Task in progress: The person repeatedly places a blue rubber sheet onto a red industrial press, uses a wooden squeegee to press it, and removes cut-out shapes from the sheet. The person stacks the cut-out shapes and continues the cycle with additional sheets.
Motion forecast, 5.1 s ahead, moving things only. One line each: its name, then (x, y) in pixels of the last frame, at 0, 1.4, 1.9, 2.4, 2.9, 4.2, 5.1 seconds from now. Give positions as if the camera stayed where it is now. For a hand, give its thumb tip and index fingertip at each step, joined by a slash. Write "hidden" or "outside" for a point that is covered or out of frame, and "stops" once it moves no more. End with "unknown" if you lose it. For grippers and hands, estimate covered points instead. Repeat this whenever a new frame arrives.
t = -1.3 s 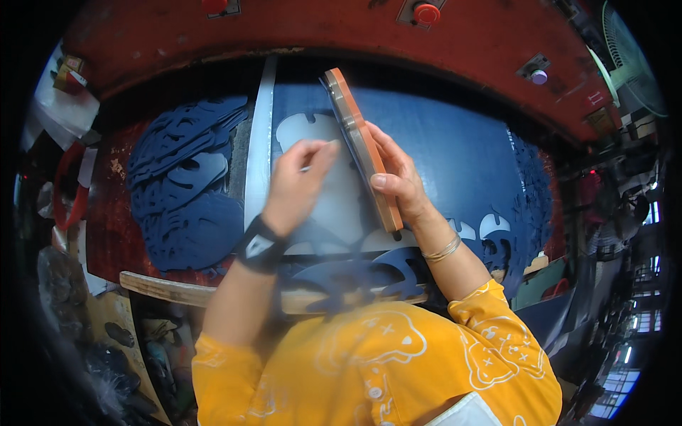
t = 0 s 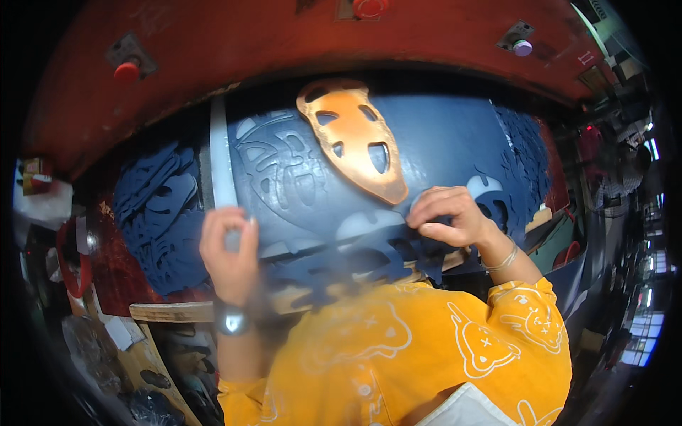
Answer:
orange wooden cutting die: (354, 141) (354, 141) (354, 141) (331, 48) (357, 44) (376, 80) (376, 80)
large blue rubber sheet: (410, 176) (367, 132) (363, 111) (340, 91) (340, 91) (370, 127) (388, 146)
sliding press table with wooden edge: (341, 290) (343, 165) (345, 189) (345, 208) (345, 208) (368, 185) (388, 171)
left hand: (258, 225)/(251, 231) (317, 152)/(307, 159) (332, 161)/(325, 166) (340, 138)/(340, 126) (316, 85)/(307, 93) (348, 172)/(338, 175) (339, 165)/(325, 176)
right hand: (419, 222)/(413, 213) (402, 167)/(411, 146) (380, 96)/(380, 88) (342, 77)/(337, 52) (374, 56)/(356, 46) (471, 25)/(498, 22) (422, 171)/(431, 155)

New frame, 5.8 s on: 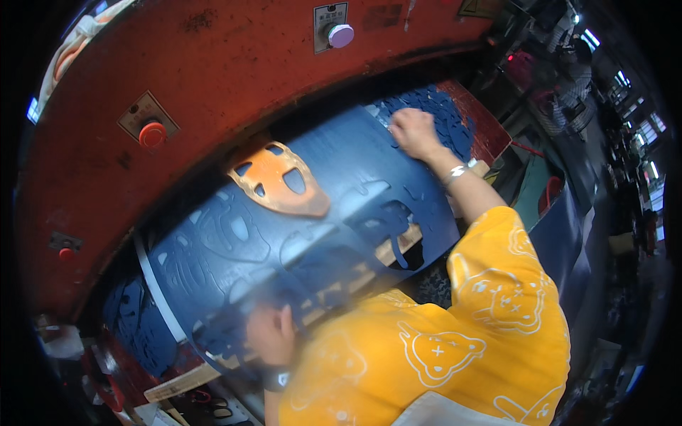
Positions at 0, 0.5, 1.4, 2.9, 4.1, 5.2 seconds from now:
orange wooden cutting die: (279, 179) (262, 155) (323, 112) hidden (358, 176) (376, 164)
large blue rubber sheet: (309, 224) (288, 186) (288, 186) (332, 211) (326, 245) (308, 219)
sliding press table with wooden edge: (336, 293) (301, 277) (301, 277) (345, 264) (379, 312) (387, 307)
left hand: (284, 308)/(277, 322) (244, 183)/(223, 171) (251, 195)/(254, 184) (272, 280)/(266, 298) (314, 323)/(302, 335) (389, 177)/(383, 193)
right hand: (392, 133)/(395, 126) (275, 197)/(258, 155) (331, 124)/(316, 100) (402, 130)/(413, 108) (411, 209)/(401, 181) (403, 175)/(374, 151)

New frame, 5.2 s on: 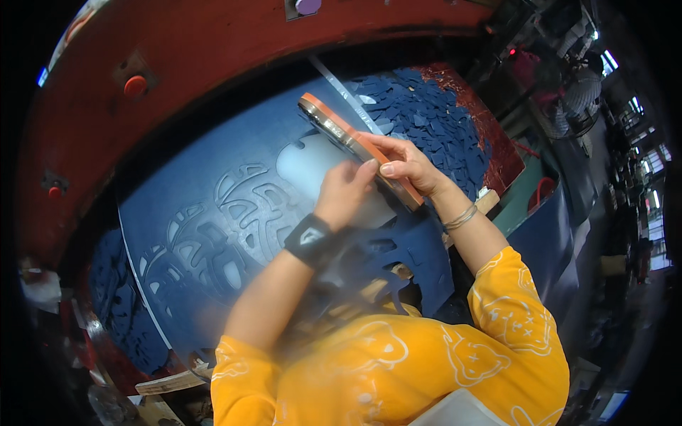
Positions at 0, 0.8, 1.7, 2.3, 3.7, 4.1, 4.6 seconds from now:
orange wooden cutting die: (357, 149) (434, 136) (442, 146) stops
large blue rubber sheet: (277, 213) (277, 213) (291, 213) (291, 222) stops
bunch of blue rubber cut-outs: (343, 144) (331, 170) (283, 199) (264, 188) (276, 195) (257, 174) (284, 180)
left hand: (371, 165)/(366, 182) (352, 186)/(358, 168) (291, 208)/(298, 158) (250, 185)/(249, 158) (277, 191)/(271, 162) (284, 199)/(238, 141) (289, 207)/(280, 147)
right hand: (386, 165)/(359, 135) (438, 167)/(437, 137) (392, 173)/(390, 169) (301, 219)/(309, 190) (313, 220)/(307, 194) (292, 203)/(288, 174) (301, 191)/(299, 184)

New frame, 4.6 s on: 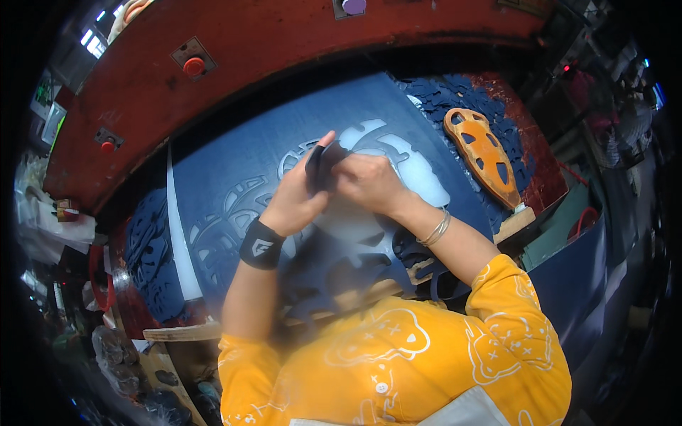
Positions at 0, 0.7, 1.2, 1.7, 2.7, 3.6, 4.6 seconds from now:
large blue rubber sheet: (325, 208) (325, 208) (309, 214) (295, 219) (286, 219) (260, 219) (260, 219)
bunch of blue rubber cut-outs: (323, 165) (322, 141) (138, 127) (255, 220) (172, 237) (186, 255) (176, 249)
left hand: (324, 191)/(323, 135) (311, 132)/(322, 124) (149, 119)/(149, 98) (266, 237)/(262, 199) (194, 230)/(196, 206) (195, 256)/(195, 239) (181, 240)/(184, 229)
right hand: (337, 178)/(337, 171) (334, 176)/(339, 182) (378, 187)/(387, 195) (363, 183)/(363, 176) (321, 219)/(331, 224) (295, 229)/(306, 216) (238, 278)/(247, 265)

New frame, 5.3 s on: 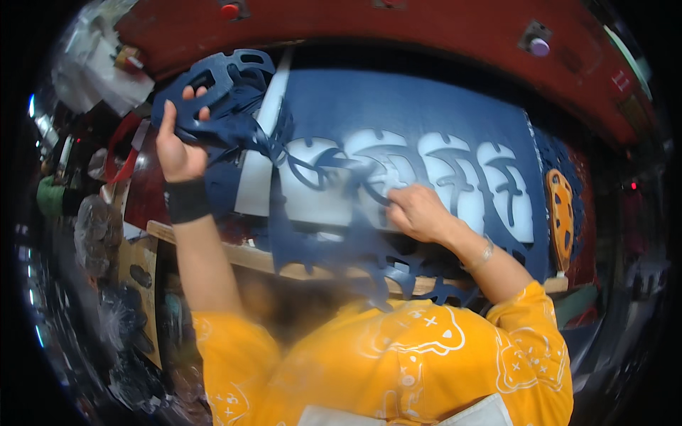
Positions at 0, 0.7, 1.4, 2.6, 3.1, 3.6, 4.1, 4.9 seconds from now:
orange wooden cutting die: (561, 218) (561, 218) (561, 218) (533, 250) (616, 236) (387, 108) (388, 121) (338, 120)
large blue rubber sheet: (410, 176) (383, 153) (439, 167) (427, 172) (408, 156) (380, 153) stops
bunch of blue rubber cut-outs: (213, 104) (181, 179) (198, 176) stops
left hand: (167, 101)/(189, 88) (195, 162)/(187, 136) (317, 167)/(314, 132) (312, 168)/(311, 134) (332, 171)/(325, 136) (340, 182)/(324, 147) (295, 187)/(293, 162) (300, 189)/(293, 167)
right hand: (392, 206)/(392, 204) (403, 223)/(400, 221) (487, 229)/(506, 204) (562, 276)/(538, 234) (514, 263)/(598, 232) (376, 147)/(385, 105) (369, 152)/(371, 114) (305, 160)/(312, 120)

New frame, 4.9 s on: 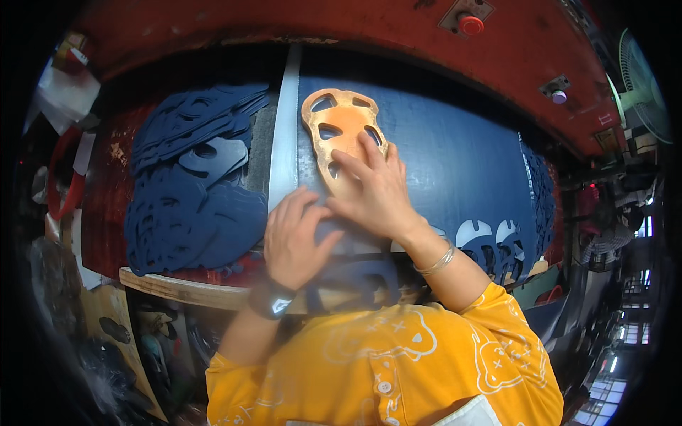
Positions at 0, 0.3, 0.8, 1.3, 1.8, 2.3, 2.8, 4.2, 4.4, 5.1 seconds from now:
orange wooden cutting die: (343, 141) (339, 153) (339, 153) (339, 153) (339, 153) (339, 153) (332, 134) (375, 145) stops
large blue rubber sheet: (416, 186) (413, 199) (435, 237) (427, 241) (425, 242) (425, 226) (427, 179) (432, 226) (439, 229) (437, 246)
sliding press table with wooden edge: (346, 300) (361, 302) (395, 292) (387, 289) (392, 289) (389, 303) (375, 291) (404, 297) (406, 292) (416, 286)
left hand: (334, 234)/(326, 212) (334, 281)/(329, 279) (354, 274)/(340, 280) (353, 262)/(336, 269) (353, 259)/(335, 265) (347, 264)/(332, 269) (357, 187)/(306, 147) (389, 284)/(383, 280) (385, 279)/(377, 277) (379, 262)/(367, 265)
right hand: (336, 201)/(342, 154) (444, 212)/(462, 183) (593, 179)/(609, 185) (473, 270)/(486, 248) (441, 286)/(458, 259) (446, 251)/(450, 208) (336, 202)/(345, 145) (471, 189)/(485, 168) (532, 184)/(555, 174) (457, 280)/(469, 262)

